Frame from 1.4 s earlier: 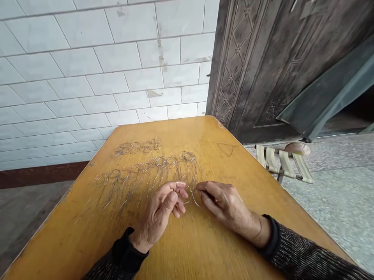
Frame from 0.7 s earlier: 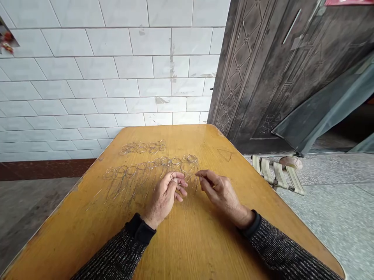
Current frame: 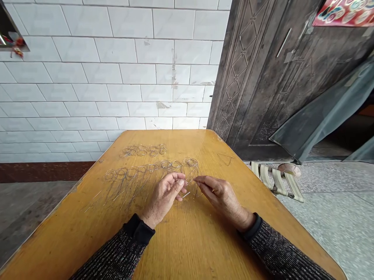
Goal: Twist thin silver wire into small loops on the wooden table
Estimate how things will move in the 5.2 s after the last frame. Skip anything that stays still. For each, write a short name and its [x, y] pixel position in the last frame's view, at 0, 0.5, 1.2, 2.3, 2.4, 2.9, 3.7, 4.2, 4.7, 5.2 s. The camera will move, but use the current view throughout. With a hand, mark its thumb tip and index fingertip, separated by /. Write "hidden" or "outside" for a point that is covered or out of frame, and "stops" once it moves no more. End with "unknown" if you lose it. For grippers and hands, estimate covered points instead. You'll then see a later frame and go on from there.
thin silver wire: [189, 187] [191, 188] [194, 199] [183, 187] [181, 184] [180, 180] [179, 179] [178, 180] [177, 178] [175, 177]
left hand: [184, 181]/[185, 179] [188, 186]/[191, 192] [196, 202]/[194, 207] [177, 176]/[176, 177] [174, 175]/[172, 174] [174, 173]/[172, 173] [176, 175]/[173, 174] [177, 175]/[172, 172] [175, 174]/[170, 172] [173, 172]/[167, 170]
right hand: [201, 183]/[194, 183] [199, 188]/[192, 188] [196, 193]/[194, 192] [202, 177]/[203, 184] [201, 179]/[204, 184] [195, 191]/[191, 195] [193, 191]/[191, 189] [193, 194]/[185, 188] [190, 194]/[182, 190] [191, 198]/[182, 188]

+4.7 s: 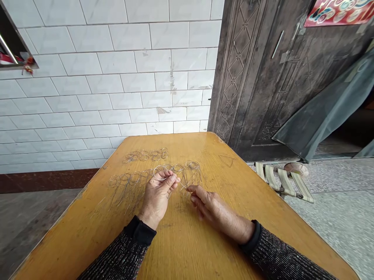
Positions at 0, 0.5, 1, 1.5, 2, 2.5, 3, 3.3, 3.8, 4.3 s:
thin silver wire: [179, 181] [177, 180] [175, 178] [177, 180] [185, 182] [186, 188] [189, 189] [187, 188] stops
left hand: [177, 177]/[171, 176] [174, 175]/[169, 174] [173, 175]/[167, 172] [173, 175]/[168, 174] [177, 177]/[174, 164] [176, 186]/[186, 185] [181, 185]/[188, 188] [180, 185]/[182, 189] [182, 185]/[183, 191] [182, 183]/[181, 187]
right hand: [192, 197]/[184, 193] [194, 201]/[184, 191] [192, 198]/[184, 197] [191, 196]/[185, 200] [193, 194]/[198, 209] [196, 194]/[192, 205] [200, 191]/[197, 201] [199, 191]/[197, 201] [194, 198]/[186, 192] [194, 196]/[185, 191]

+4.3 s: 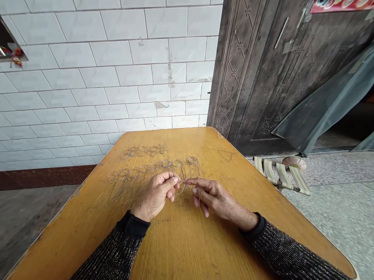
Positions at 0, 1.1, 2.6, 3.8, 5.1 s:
thin silver wire: [182, 184] [187, 180] [192, 179] [201, 187] [202, 169]
left hand: [179, 178]/[178, 182] [169, 169]/[175, 170] [185, 181]/[186, 181] [203, 202]/[202, 202] [197, 197]/[200, 197]
right hand: [191, 191]/[183, 186] [193, 182]/[190, 182] [195, 178]/[193, 179] [200, 170]/[202, 177] [201, 171]/[203, 176]

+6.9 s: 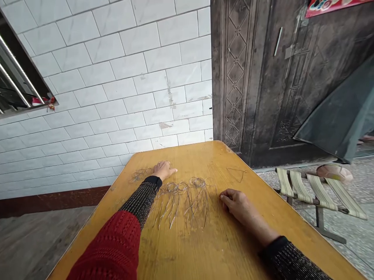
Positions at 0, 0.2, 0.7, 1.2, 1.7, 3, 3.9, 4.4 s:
bunch of curled silver wires: [168, 169] [168, 169] [163, 154] [270, 275] [251, 255] [234, 267] [234, 252] [234, 252]
thin silver wire: hidden hidden hidden hidden hidden [215, 219] [189, 214] [200, 226]
left hand: [176, 171]/[170, 168] [173, 170]/[170, 167] [167, 157]/[166, 154] [254, 273]/[262, 256] [232, 253]/[236, 247] [212, 227]/[213, 231] [182, 218]/[185, 221] [196, 225]/[198, 234]
right hand: [222, 197]/[220, 203] [222, 197]/[220, 202] [222, 197]/[221, 203] [246, 181]/[247, 186] [260, 226]/[260, 230] [241, 275]/[226, 241] [194, 204]/[195, 204] [198, 206]/[199, 211]

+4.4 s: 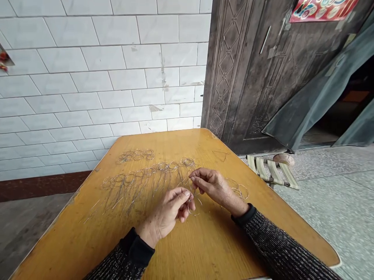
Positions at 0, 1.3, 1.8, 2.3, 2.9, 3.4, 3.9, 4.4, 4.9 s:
thin silver wire: [192, 194] [198, 190] [200, 188] [196, 189] [197, 193] [188, 185] [179, 178] [182, 182] [183, 181]
left hand: [190, 192]/[191, 201] [192, 199]/[187, 207] [192, 198]/[187, 206] [188, 194]/[181, 200] [193, 202]/[182, 205] [186, 191]/[183, 196] [172, 176]/[168, 168] [175, 179]/[180, 179] [177, 182]/[178, 172]
right hand: [191, 178]/[191, 183] [206, 169]/[205, 167] [209, 163]/[211, 166] [211, 166]/[213, 162] [210, 167]/[215, 164] [207, 170]/[203, 161] [190, 188]/[184, 189] [189, 187]/[184, 185] [189, 181]/[187, 188]

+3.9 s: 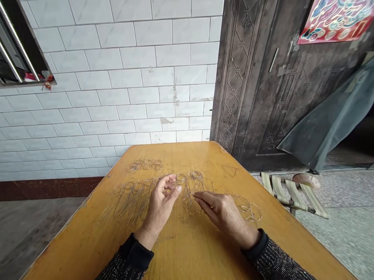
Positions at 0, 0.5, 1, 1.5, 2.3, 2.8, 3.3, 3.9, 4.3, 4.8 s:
thin silver wire: [187, 189] [190, 194] [191, 193] [192, 196] [191, 197] [189, 197] [188, 197] [188, 191] [187, 191] [191, 199]
left hand: [180, 186]/[177, 179] [183, 189]/[188, 190] [185, 194]/[186, 184] [188, 195]/[190, 197] [189, 195]/[190, 199] [188, 193]/[188, 198] [186, 192]/[185, 197] [175, 181]/[179, 179] [183, 188]/[182, 184] [190, 195]/[189, 192]
right hand: [198, 200]/[192, 201] [197, 199]/[192, 198] [198, 193]/[195, 200] [196, 200]/[195, 202] [194, 199]/[192, 200] [195, 202]/[192, 205] [193, 205]/[194, 212] [195, 196]/[197, 204] [192, 197]/[195, 205] [191, 200]/[193, 205]

